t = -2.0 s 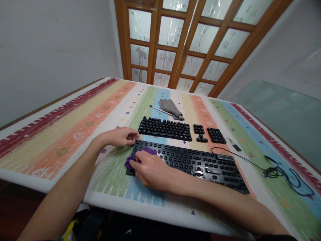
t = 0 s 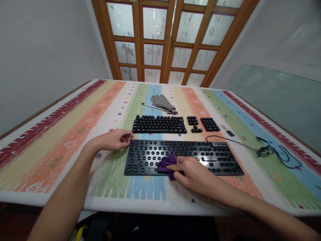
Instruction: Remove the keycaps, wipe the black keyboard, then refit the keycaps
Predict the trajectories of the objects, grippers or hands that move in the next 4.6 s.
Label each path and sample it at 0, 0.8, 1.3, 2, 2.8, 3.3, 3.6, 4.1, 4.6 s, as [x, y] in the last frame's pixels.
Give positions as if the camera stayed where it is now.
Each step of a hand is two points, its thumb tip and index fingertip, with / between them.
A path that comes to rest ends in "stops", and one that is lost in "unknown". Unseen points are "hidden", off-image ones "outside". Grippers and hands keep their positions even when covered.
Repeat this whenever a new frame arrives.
purple cleaning cloth: [168, 165] [188, 161] [153, 153] [149, 158] [149, 157] [146, 156] [151, 156] [154, 158] [156, 159]
left hand: [128, 146]/[133, 143] [129, 145]/[132, 144] [141, 144]/[139, 143] [143, 159]/[143, 163] [142, 160]/[143, 163] unknown
right hand: [176, 171]/[169, 175] [195, 162]/[189, 165] [161, 152]/[156, 151] [160, 161]/[154, 161] [159, 162]/[148, 160] [154, 168]/[145, 161] [156, 169]/[154, 155] [165, 161]/[163, 162] [168, 162]/[165, 163]

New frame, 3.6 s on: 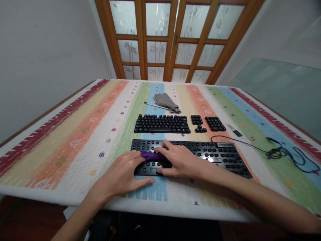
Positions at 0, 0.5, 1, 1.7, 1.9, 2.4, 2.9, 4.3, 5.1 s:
purple cleaning cloth: [152, 156] [156, 158] [158, 159] [167, 159] [172, 160] [181, 161] [189, 161] [211, 162] [209, 164]
left hand: [152, 180]/[147, 163] [151, 174]/[148, 165] [150, 171]/[148, 163] [159, 172]/[156, 163] [163, 173]/[160, 163] [174, 174]/[169, 165] [183, 174]/[177, 166] [201, 176]/[195, 166] [181, 170]/[181, 162]
right hand: [158, 169]/[156, 155] [167, 161]/[165, 162] [170, 163]/[167, 163] [181, 164]/[178, 165] [185, 164]/[182, 165] [194, 166]/[192, 168] [202, 166]/[199, 168] [223, 166]/[221, 169] [215, 163]/[212, 160]

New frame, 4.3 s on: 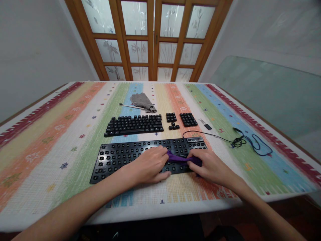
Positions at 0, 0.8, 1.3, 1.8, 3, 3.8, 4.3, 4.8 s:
purple cleaning cloth: [180, 159] [167, 163] [149, 169] [155, 169] [158, 168] [161, 167] [165, 167] [168, 168]
left hand: [169, 174]/[165, 165] [143, 172]/[144, 164] [145, 178]/[147, 172] [149, 177]/[152, 172] [153, 173]/[152, 173] [152, 171]/[155, 171] [152, 165]/[154, 169] [154, 169]/[159, 172]
right hand: [190, 161]/[189, 164] [173, 161]/[169, 158] [159, 173]/[154, 172] [161, 169]/[161, 171] [167, 172]/[166, 171] [171, 169]/[168, 172] [175, 170]/[172, 173] [178, 170]/[174, 172]

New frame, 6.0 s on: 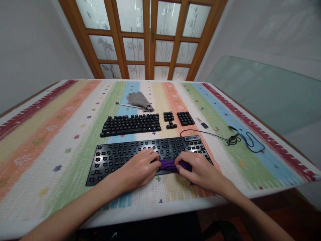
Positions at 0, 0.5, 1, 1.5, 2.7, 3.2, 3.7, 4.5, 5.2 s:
purple cleaning cloth: [171, 165] [158, 171] [162, 169] [169, 170] [160, 169] [148, 153] [110, 150] [121, 152] [127, 153]
left hand: [158, 167]/[160, 169] [142, 176]/[146, 178] [147, 179]/[152, 180] [155, 181]/[157, 181] [115, 149]/[119, 144] [105, 148]/[115, 142] [101, 150]/[107, 146] [109, 153]/[112, 154] [115, 156]/[119, 157]
right hand: [179, 166]/[176, 168] [170, 171]/[163, 170] [177, 173]/[172, 176] [183, 174]/[178, 177] [166, 178]/[165, 180] [151, 155]/[145, 157] [118, 159]/[112, 148] [136, 154]/[130, 155] [142, 155]/[135, 155]

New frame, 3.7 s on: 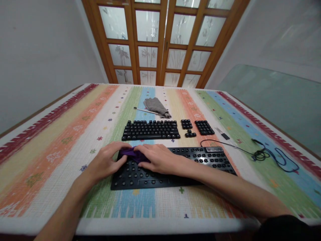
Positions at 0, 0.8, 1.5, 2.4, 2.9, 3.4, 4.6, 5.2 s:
purple cleaning cloth: [133, 155] [143, 157] [149, 159] [159, 159] [167, 159] [176, 160] [197, 159] [204, 154]
left hand: [126, 153]/[131, 150] [132, 157]/[135, 159] [139, 161]/[141, 163] [143, 165]/[148, 162] [153, 172]/[155, 163] [162, 176]/[162, 164] [181, 181]/[183, 161] [187, 163]/[191, 148]
right hand: [140, 164]/[134, 153] [157, 161]/[150, 161] [164, 162]/[156, 161] [175, 162]/[165, 161] [183, 162]/[174, 161] [190, 162]/[181, 161] [210, 161]/[202, 161] [217, 156]/[207, 155]

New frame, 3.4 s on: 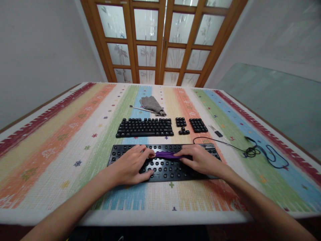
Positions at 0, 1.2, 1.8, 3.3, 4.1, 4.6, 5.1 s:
purple cleaning cloth: [167, 156] [188, 156] [194, 150] [131, 159] [134, 159] stops
left hand: [152, 171]/[154, 159] [171, 176]/[174, 157] [177, 159]/[182, 144] [118, 161]/[122, 162] [121, 159]/[124, 155] [115, 161]/[126, 162] [123, 168]/[125, 166]
right hand: [182, 158]/[173, 157] [201, 157]/[193, 157] [205, 151]/[196, 151] [142, 161]/[143, 162] [147, 162]/[147, 162] stops

